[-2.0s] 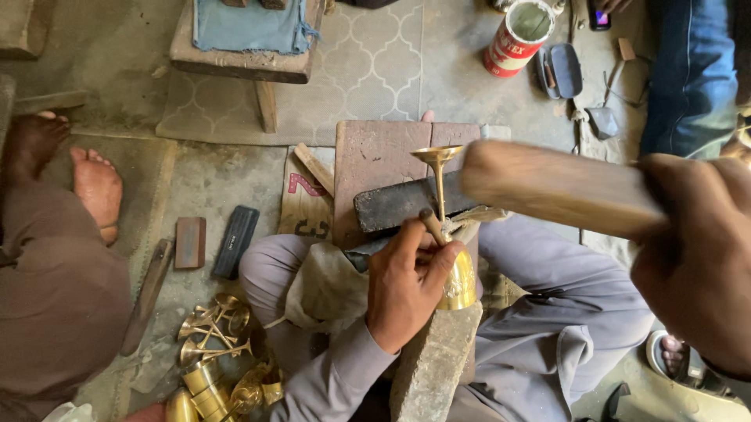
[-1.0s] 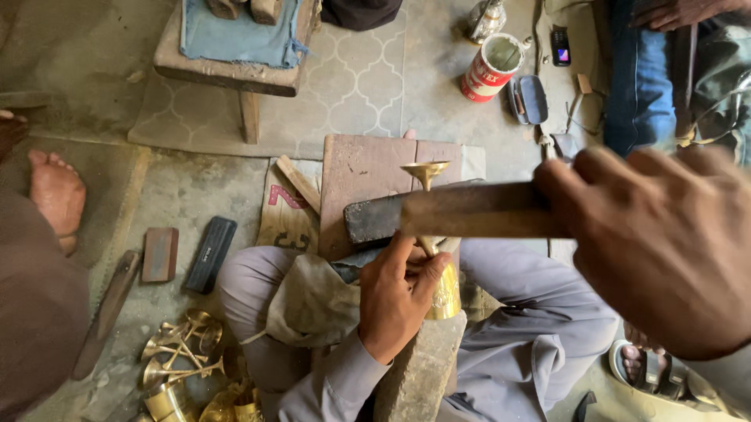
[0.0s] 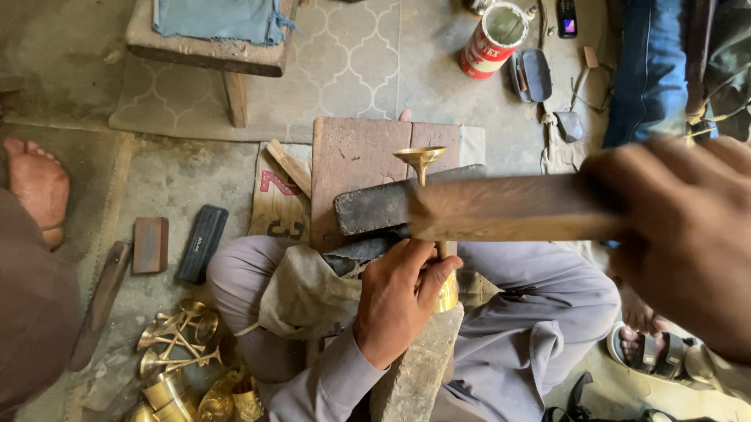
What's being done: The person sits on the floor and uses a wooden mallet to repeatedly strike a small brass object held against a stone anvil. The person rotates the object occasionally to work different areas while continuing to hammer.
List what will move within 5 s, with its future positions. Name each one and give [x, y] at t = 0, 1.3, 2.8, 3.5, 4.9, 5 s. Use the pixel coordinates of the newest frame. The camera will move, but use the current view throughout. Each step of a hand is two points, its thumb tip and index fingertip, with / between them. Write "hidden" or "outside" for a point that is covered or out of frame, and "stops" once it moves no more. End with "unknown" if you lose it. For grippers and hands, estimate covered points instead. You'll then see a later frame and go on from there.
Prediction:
wooden mallet stick: [528, 209] [613, 248] [705, 224] [520, 204] [600, 224] [651, 194]
small metal chisel: [442, 250] [394, 264] [475, 257] [422, 249] [474, 231] [473, 228]
engraved brass goblet: [441, 264] [441, 264] [424, 233] [421, 252] [426, 239] [427, 240]
left hand: [459, 261]/[443, 247] [419, 273]/[404, 258] [465, 279]/[468, 246] [434, 267]/[424, 251] [470, 257]/[470, 218] [471, 257]/[472, 219]
right hand: [614, 227]/[595, 174] [613, 285]/[607, 233] [695, 281]/[702, 222] [604, 211]/[569, 170] [640, 256]/[644, 211] [633, 253]/[638, 209]

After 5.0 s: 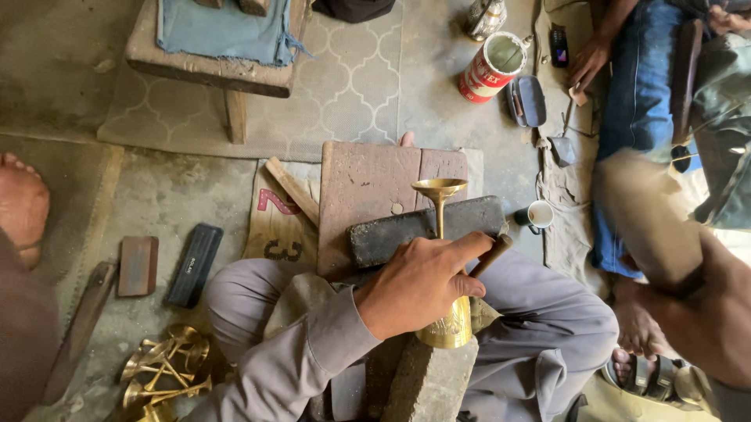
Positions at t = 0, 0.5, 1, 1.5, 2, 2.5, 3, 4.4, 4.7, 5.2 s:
wooden mallet stick: [651, 225] [619, 233] [599, 258] [635, 240] [575, 270] [567, 233] [478, 191] [569, 179] [549, 222] [580, 227]
small metal chisel: [489, 257] [494, 264] [490, 273] [484, 277] [451, 271] [417, 256] [419, 257] [452, 266] [460, 265] [475, 268]
left hand: [487, 286]/[488, 248] [484, 289]/[495, 253] [475, 295]/[492, 258] [469, 295]/[492, 261] [458, 281]/[451, 261] [445, 273]/[420, 276] [450, 275]/[427, 274] [468, 280]/[450, 267] [471, 281]/[457, 262] [480, 290]/[469, 265]
right hand: [634, 281]/[639, 239] [627, 289]/[632, 255] [623, 289]/[634, 257] [623, 292]/[636, 254] [616, 311]/[630, 252] [639, 272]/[635, 211] [566, 202]/[567, 171] [609, 236]/[597, 188] [611, 234]/[590, 196] [610, 256]/[604, 220]

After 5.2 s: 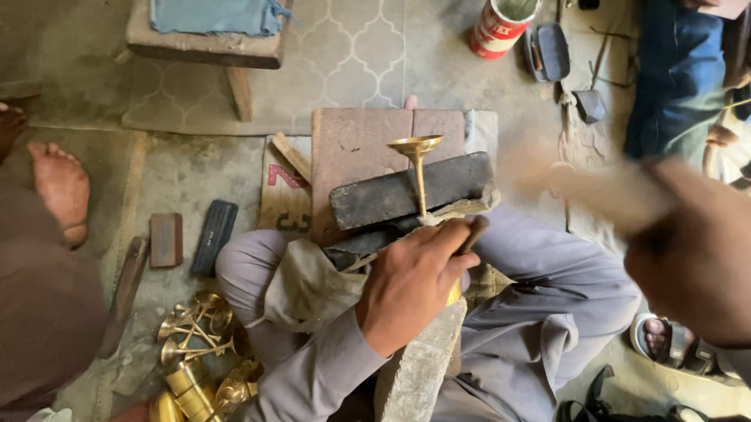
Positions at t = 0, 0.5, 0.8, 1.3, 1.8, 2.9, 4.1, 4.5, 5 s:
wooden mallet stick: [598, 190] [681, 222] [694, 193] [591, 217] [578, 214] [630, 191] [539, 181] [569, 117] [486, 156]
small metal chisel: [471, 238] [468, 212] [483, 216] [483, 226] [472, 226] [460, 241] [405, 215] [415, 221] [418, 221]
left hand: [475, 260]/[464, 235] [470, 244]/[463, 209] [479, 248]/[482, 204] [472, 252]/[478, 219] [465, 247]/[468, 221] [456, 258]/[462, 226] [435, 227]/[411, 234] [441, 229]/[420, 235] [444, 232]/[424, 230]
right hand: [634, 222]/[626, 180] [673, 264]/[679, 245] [646, 261]/[652, 236] [615, 250]/[621, 213] [617, 244]/[615, 205] [616, 228]/[613, 188] [635, 204]/[614, 139] [530, 114]/[509, 94] [551, 116]/[529, 83]

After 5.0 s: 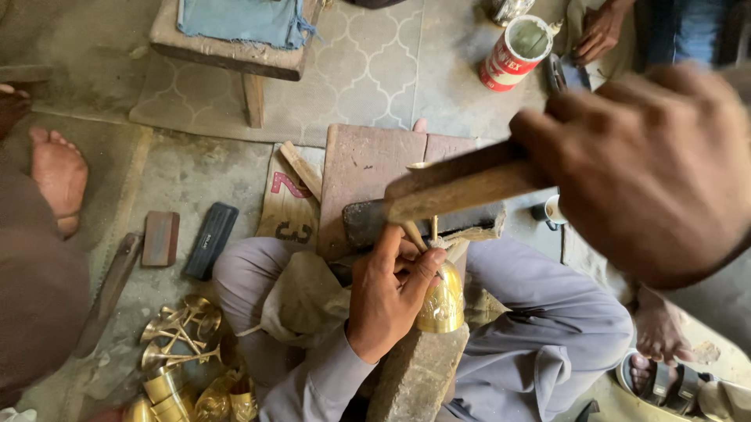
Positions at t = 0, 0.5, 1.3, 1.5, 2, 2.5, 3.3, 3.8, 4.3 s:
wooden mallet stick: [487, 179] [500, 178] [537, 194] [539, 206] [554, 210] [562, 239] [619, 269] [550, 248] [547, 240]
small metal chisel: [415, 237] [425, 238] [448, 247] [451, 253] [462, 253] [473, 253] [485, 242] [478, 239] [473, 243]
left hand: [440, 251]/[421, 247] [449, 255]/[426, 256] [466, 259]/[446, 246] [468, 261]/[450, 247] [473, 263]/[462, 241] [474, 266]/[465, 247] [476, 268]/[475, 237] [476, 265]/[468, 234] [474, 266]/[464, 239]
right hand: [551, 146]/[532, 113] [571, 149]/[549, 123] [610, 196]/[596, 138] [607, 199]/[594, 144] [614, 206]/[609, 163] [630, 263]/[624, 226] [590, 333]/[598, 317] [596, 285]/[600, 244] [598, 273]/[602, 230]

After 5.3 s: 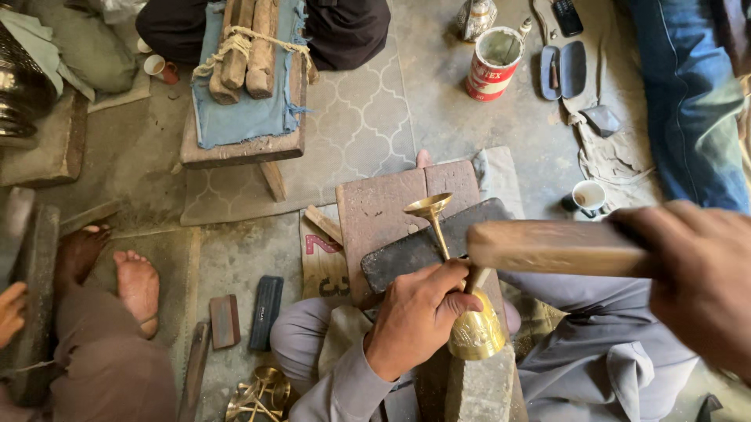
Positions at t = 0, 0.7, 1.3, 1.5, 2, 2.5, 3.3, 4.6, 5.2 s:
wooden mallet stick: [569, 249] [545, 255] [639, 228] [649, 209] [576, 204] [577, 217] [537, 214] [586, 213] [540, 231]
small metal chisel: [475, 280] [455, 291] [454, 271] [485, 264] [490, 270] [490, 271] [486, 269] [470, 282] [471, 280]
left hand: [482, 296]/[469, 268] [472, 302]/[455, 293] [470, 285]/[462, 247] [503, 290]/[489, 251] [502, 294]/[495, 263] [502, 293]/[494, 262] [497, 293]/[493, 262] [486, 302]/[476, 263] [487, 302]/[474, 274]
right hand: [640, 266]/[629, 210] [638, 254]/[608, 207] [644, 285]/[682, 256] [636, 274]/[674, 256] [604, 255]/[598, 216] [592, 256]/[581, 212] [597, 255]/[579, 211] [628, 279]/[631, 210] [624, 267]/[605, 217]

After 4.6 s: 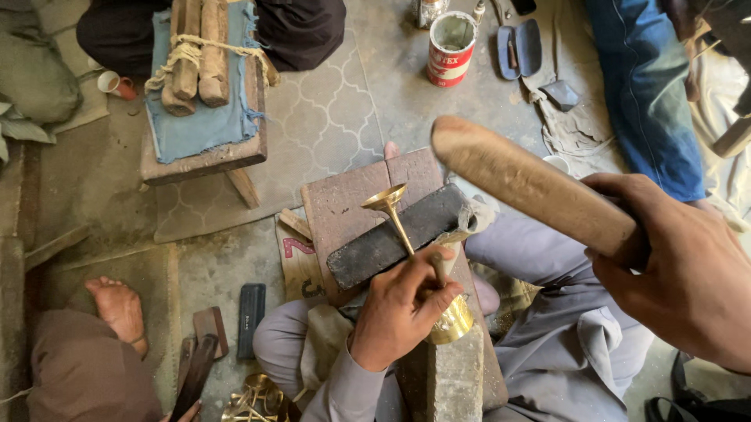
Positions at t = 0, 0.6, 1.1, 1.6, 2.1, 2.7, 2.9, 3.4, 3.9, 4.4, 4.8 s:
wooden mallet stick: [546, 193] [504, 215] [491, 236] [471, 204] [487, 232] [459, 231] [448, 232] [461, 233] [426, 226] [565, 201] [501, 249]
small metal chisel: [441, 272] [443, 269] [439, 279] [432, 269] [433, 278] [424, 278] [423, 277] [419, 279] [411, 269] [446, 283] [440, 293]
left hand: [458, 290]/[446, 253] [459, 290]/[446, 263] [456, 290]/[443, 263] [453, 289]/[439, 268] [449, 287]/[439, 265] [443, 288]/[434, 282] [442, 288]/[433, 284] [437, 287]/[432, 280] [431, 279]/[427, 279] [459, 295]/[446, 271] [462, 294]/[447, 274]
right hand: [589, 253]/[587, 186] [585, 242]/[561, 196] [563, 243]/[544, 200] [553, 235]/[534, 196] [562, 231]/[538, 195] [551, 213]/[527, 194] [542, 215]/[520, 192] [535, 218]/[516, 193] [528, 225]/[506, 191] [567, 250]/[596, 226] [545, 249]/[552, 226]

